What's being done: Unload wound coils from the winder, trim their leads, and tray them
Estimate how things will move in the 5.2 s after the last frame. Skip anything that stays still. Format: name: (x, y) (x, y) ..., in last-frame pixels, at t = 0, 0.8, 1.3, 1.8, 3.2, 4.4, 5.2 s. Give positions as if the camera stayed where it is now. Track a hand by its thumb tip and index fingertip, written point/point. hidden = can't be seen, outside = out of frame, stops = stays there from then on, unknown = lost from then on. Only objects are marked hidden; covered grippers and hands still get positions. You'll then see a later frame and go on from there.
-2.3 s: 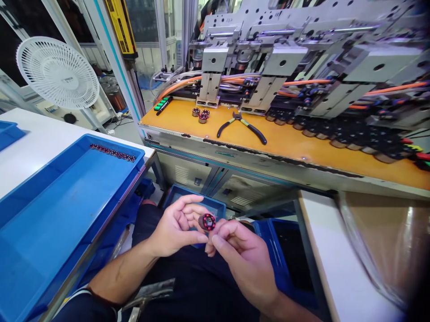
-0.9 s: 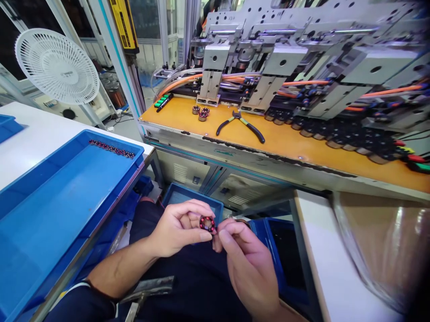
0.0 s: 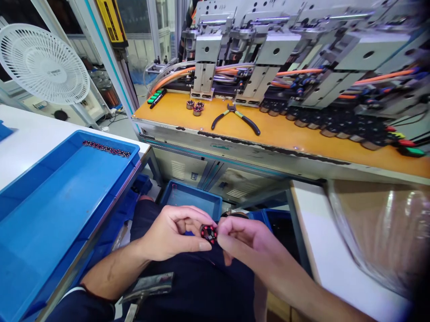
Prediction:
wound stator coil with red wire: (209, 234) (211, 257) (207, 245) (207, 249) (209, 254) (214, 235) (209, 234)
left hand: (209, 253)/(213, 225) (208, 273)/(216, 250) (205, 265)/(211, 234) (204, 270)/(210, 240) (201, 279)/(213, 245) (214, 257)/(218, 230) (213, 253)/(211, 224)
right hand: (217, 232)/(225, 248) (198, 236)/(209, 246) (217, 229)/(226, 242) (212, 238)/(218, 255) (230, 258)/(217, 253) (228, 242)/(223, 246) (219, 231)/(214, 240)

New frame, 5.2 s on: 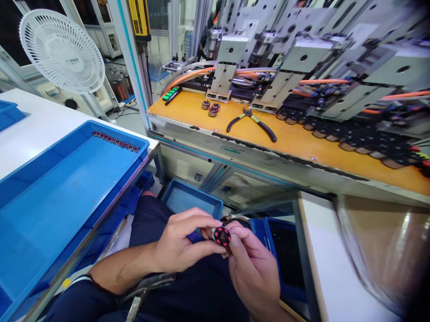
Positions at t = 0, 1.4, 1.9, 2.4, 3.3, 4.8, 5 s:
wound stator coil with red wire: (221, 236) (228, 248) (216, 226) (213, 225) (214, 218) (209, 217) (217, 226)
left hand: (226, 255)/(227, 226) (209, 239)/(217, 224) (204, 254)/(206, 226) (209, 241)/(214, 223) (216, 238)/(208, 217) (215, 228)/(226, 217) (220, 233)/(233, 224)

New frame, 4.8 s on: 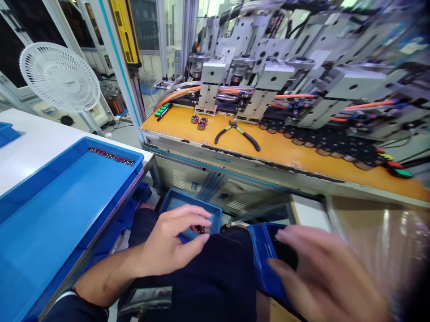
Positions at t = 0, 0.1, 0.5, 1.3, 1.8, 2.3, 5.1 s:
wound stator coil with red wire: (200, 229) (207, 237) (198, 229) (181, 212) (187, 218) (190, 223) (189, 230)
cutting pliers with black and green handles: (236, 131) (236, 131) (236, 131) (243, 147) (222, 254) (213, 254) (219, 258)
left hand: (206, 239)/(215, 228) (210, 245)/(221, 234) (198, 244)/(208, 240) (180, 217)/(185, 213) (186, 224)/(192, 217) (190, 230)/(196, 223) (185, 237)/(187, 219)
right hand: (268, 251)/(258, 242) (255, 269)/(229, 254) (217, 214)/(223, 232) (247, 161)/(241, 145) (218, 276)/(212, 242) (214, 277)/(204, 242) (220, 289)/(202, 254)

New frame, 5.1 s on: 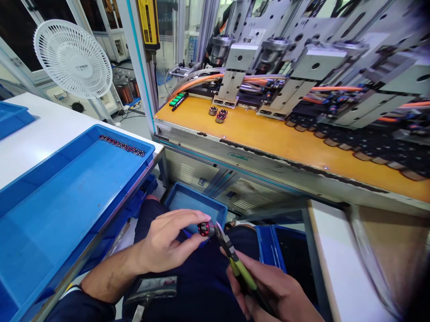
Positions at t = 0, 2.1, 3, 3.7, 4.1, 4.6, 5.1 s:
wound stator coil with red wire: (206, 229) (144, 156) stops
wound stator coil with red wire: (220, 117) (220, 117) (210, 117) (214, 216) (222, 230) (218, 230) (224, 240)
cutting pliers with black and green handles: (236, 261) (252, 118) (270, 122) (269, 126) stops
left hand: (203, 236)/(209, 218) (148, 154)/(147, 152) (221, 121)/(213, 100) (214, 229)/(213, 194) (217, 246)/(223, 207) (221, 248)/(215, 199) (224, 258)/(234, 232)
right hand: (236, 292)/(217, 254) (251, 117)/(253, 121) (290, 107)/(298, 103) (240, 245)/(231, 254) (232, 243)/(239, 241) (235, 238)/(231, 239) (238, 240)/(237, 251)

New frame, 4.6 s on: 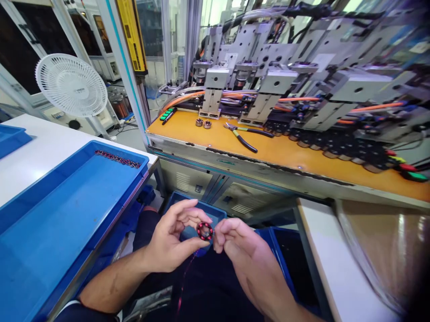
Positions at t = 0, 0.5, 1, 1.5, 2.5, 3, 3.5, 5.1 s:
wound stator coil with red wire: (205, 232) (210, 240) (211, 247) (220, 268) (213, 259) (213, 263) (213, 266) (218, 266)
left hand: (207, 247)/(197, 202) (209, 255)/(215, 230) (211, 263)/(215, 238) (218, 281)/(225, 259) (215, 285)/(222, 246) (217, 311)/(223, 256) (209, 290)/(218, 255) (203, 276)/(213, 246)
right hand: (218, 236)/(216, 239) (220, 238)/(221, 249) (225, 241)/(229, 254) (217, 254)/(221, 257) (222, 253)/(231, 273) (222, 264)/(230, 286) (231, 269)/(222, 263) unknown

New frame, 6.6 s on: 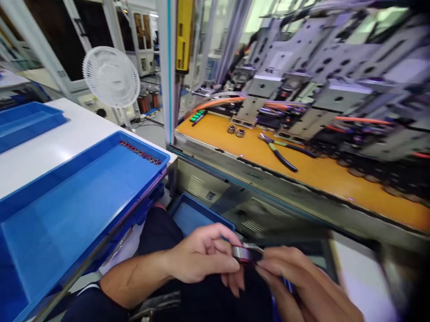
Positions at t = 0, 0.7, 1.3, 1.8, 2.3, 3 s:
wound stator coil with red wire: (243, 254) (248, 248) (244, 245) (244, 244) (248, 247) (243, 246)
left hand: (238, 269)/(242, 254) (245, 261)/(242, 245) (244, 263)/(241, 243) (238, 244)/(236, 232) (252, 264)/(255, 236) (239, 257)/(249, 244)

